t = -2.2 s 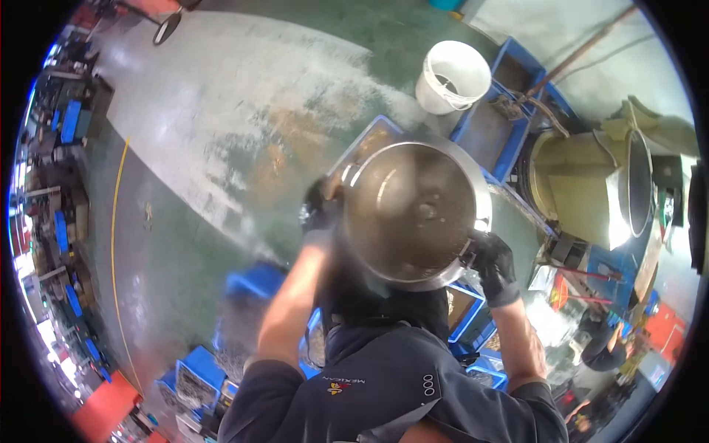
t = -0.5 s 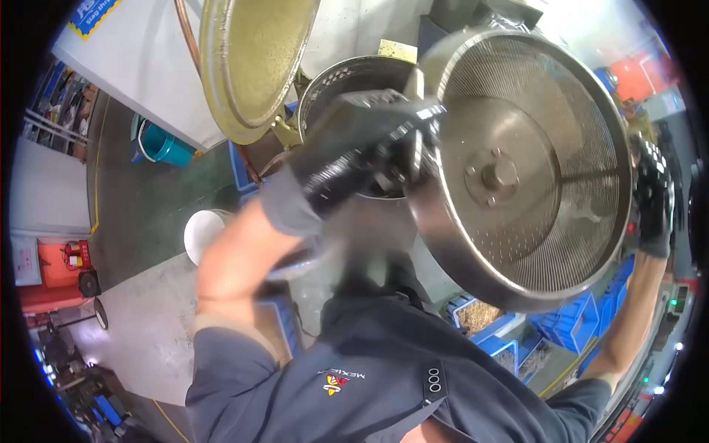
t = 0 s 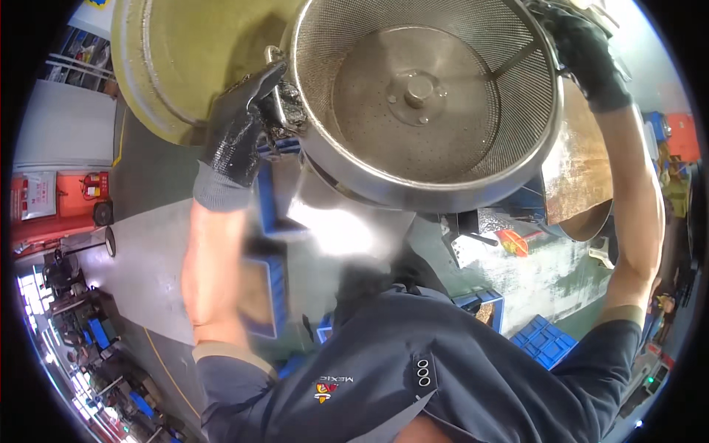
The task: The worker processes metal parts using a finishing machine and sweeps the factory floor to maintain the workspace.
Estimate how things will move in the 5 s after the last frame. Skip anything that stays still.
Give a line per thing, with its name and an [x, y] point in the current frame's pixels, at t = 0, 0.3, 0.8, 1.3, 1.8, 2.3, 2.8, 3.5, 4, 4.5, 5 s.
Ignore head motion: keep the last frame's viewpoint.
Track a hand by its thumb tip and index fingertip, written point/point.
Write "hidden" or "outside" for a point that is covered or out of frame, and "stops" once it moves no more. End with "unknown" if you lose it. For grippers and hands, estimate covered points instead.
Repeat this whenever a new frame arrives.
round perforated steel basket: [421, 94] [401, 99] [379, 114] [380, 117] [387, 120] [392, 118] [395, 119] [402, 121] [398, 125] [382, 119] [382, 119]
left hand: [274, 80]/[293, 63] [275, 91]/[285, 84] [295, 124]/[302, 119] [308, 127]/[307, 128] [313, 123]/[303, 129] [319, 107]/[310, 115] [320, 112]/[315, 112] [404, 92]/[416, 75] [404, 64]/[402, 65] [342, 171]/[338, 160] [304, 181]/[333, 180]
right hand: [567, 32]/[561, 21] [485, 17]/[477, 17] [443, 59]/[441, 62] [442, 74]/[442, 78] [449, 84]/[450, 88] [450, 93]/[451, 99] [506, 193]/[505, 191] [480, 306]/[472, 304] [459, 358]/[455, 356] [453, 329]/[451, 327] [477, 300]/[479, 297]

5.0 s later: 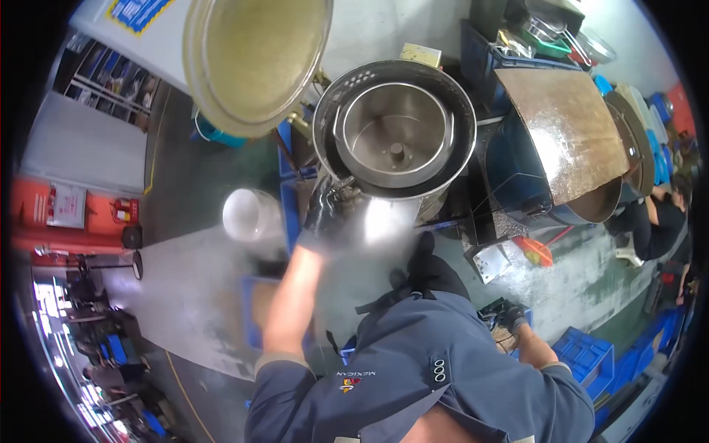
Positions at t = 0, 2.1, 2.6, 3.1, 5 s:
left hand: [327, 178]/[352, 178] [362, 161]/[373, 154] [327, 190]/[339, 182] [347, 311]/[354, 310] [487, 246]/[499, 243]
right hand: [505, 308]/[507, 305] [424, 100]/[413, 107] [529, 205]/[528, 198] [521, 256]/[517, 259] [614, 243]/[613, 247]

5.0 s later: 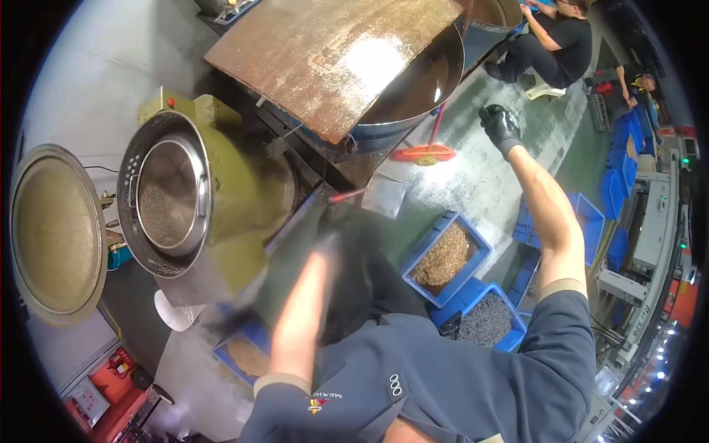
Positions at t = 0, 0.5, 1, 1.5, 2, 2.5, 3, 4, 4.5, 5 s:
orange broom with pink handle: [436, 124] [436, 124] [450, 115] [467, 160] [300, 390] [274, 374] [285, 388] [260, 360] [253, 350] [267, 361]
metal dustpan with red handle: [384, 195] [380, 199] [394, 184] [356, 263] [319, 336] [321, 331] [317, 323] [294, 336] [299, 333] [303, 344]
left hand: [326, 218]/[337, 205] [356, 206]/[352, 199] [394, 199]/[392, 194] [361, 297]/[359, 295] [326, 373]/[321, 367] [327, 367]/[330, 364] [324, 357]/[328, 357] [298, 375]/[301, 376] [306, 372]/[309, 371] [315, 373]/[318, 370]
right hand: [483, 112]/[487, 116] [490, 74]/[488, 53] outside [512, 88]/[510, 84] [341, 264]/[329, 260] [242, 352]/[240, 344] [261, 365]/[262, 353] [241, 328]/[237, 315] [232, 312]/[228, 301] [260, 323]/[264, 319]

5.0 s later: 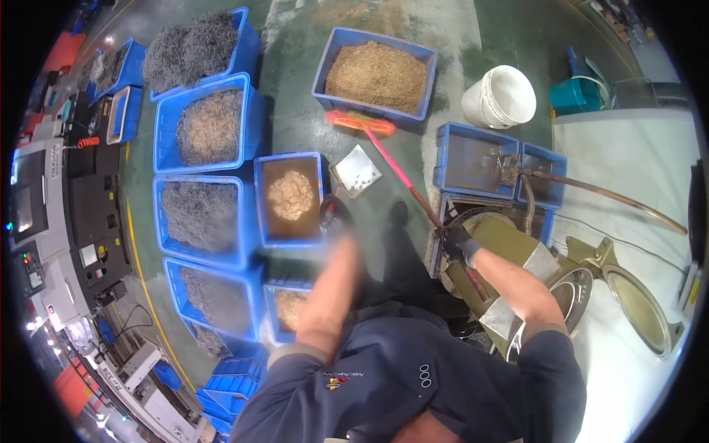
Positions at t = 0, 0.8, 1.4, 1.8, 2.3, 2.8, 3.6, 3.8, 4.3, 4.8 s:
orange broom with pink handle: [403, 178] [399, 180] [398, 194] [385, 163] [428, 179] [403, 183] [388, 199] [398, 177] [398, 181] [443, 69]
metal dustpan with red handle: [356, 172] [367, 183] [364, 200] [380, 200] [367, 172] [356, 154] [348, 159] [356, 157] [346, 167] [342, 116]
left hand: [334, 198]/[332, 198] [356, 229]/[352, 225] [350, 253]/[347, 242] [347, 256]/[345, 253] [350, 213]/[346, 212] [367, 178]/[365, 176] [365, 177]/[363, 175] [364, 184]/[362, 183] [332, 197]/[329, 195] [238, 174]/[243, 167]
right hand: [437, 233]/[433, 238] [450, 228]/[454, 238] [453, 253]/[452, 260] [430, 194]/[441, 197] [468, 237]/[468, 242] [418, 246]/[415, 251] [427, 255]/[427, 260] [426, 235]/[424, 239] [475, 297]/[464, 299] [494, 186]/[492, 193]

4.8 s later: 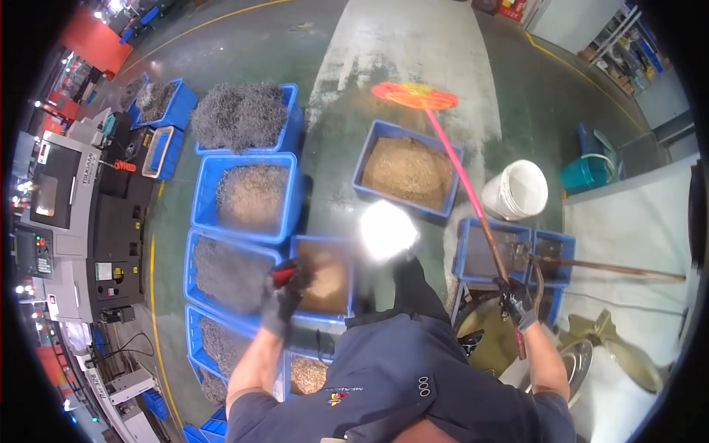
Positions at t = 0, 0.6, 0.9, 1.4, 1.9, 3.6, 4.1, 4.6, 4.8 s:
orange broom with pink handle: [466, 184] [451, 133] [434, 132] [387, 82] [344, 63] [437, 76] [437, 73] [422, 48] [421, 43]
metal dustpan with red handle: [387, 231] [341, 54] [332, 53] [297, 12] [303, 11] [362, 4] [389, 4] stops
left hand: [299, 270]/[301, 263] [249, 90]/[255, 88] [259, 76]/[268, 76] [248, 24]/[254, 25] [247, 19]/[251, 23] outside outside outside outside
right hand: [502, 283]/[501, 288] [489, 201]/[486, 209] [470, 205]/[469, 212] [416, 111]/[422, 123] [378, 71]/[386, 76] [446, 93]/[454, 109] [420, 86]/[414, 97] [410, 65]/[408, 73] [418, 58]/[416, 68]

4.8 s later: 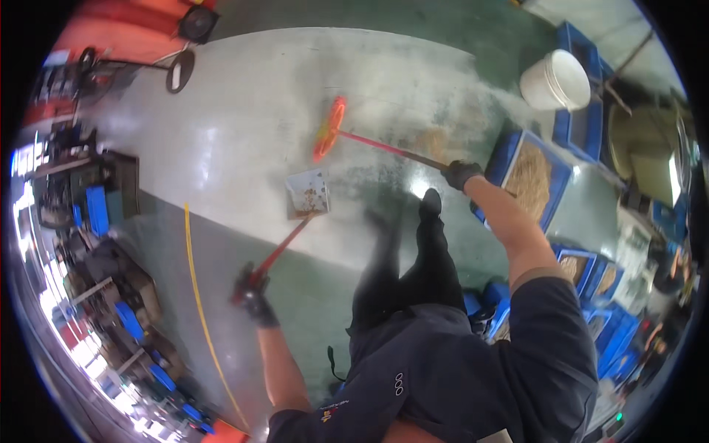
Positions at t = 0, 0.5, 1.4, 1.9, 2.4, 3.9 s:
orange broom with pink handle: [390, 150] [486, 193] [444, 196] [425, 196] [432, 182] [442, 188]
metal dustpan with red handle: [308, 194] [356, 140] [458, 71] [461, 86] [464, 86] [438, 75]
left hand: [245, 275]/[248, 267] [255, 191]/[259, 183] [387, 1]/[393, 9] [425, 4]/[426, 11] outside/[415, 5] [376, 1]/[381, 7]
right hand: [443, 171]/[454, 176] [524, 266]/[526, 273] [398, 254]/[380, 261] [365, 226]/[343, 221] [367, 220]/[343, 222] [395, 226]/[380, 231]

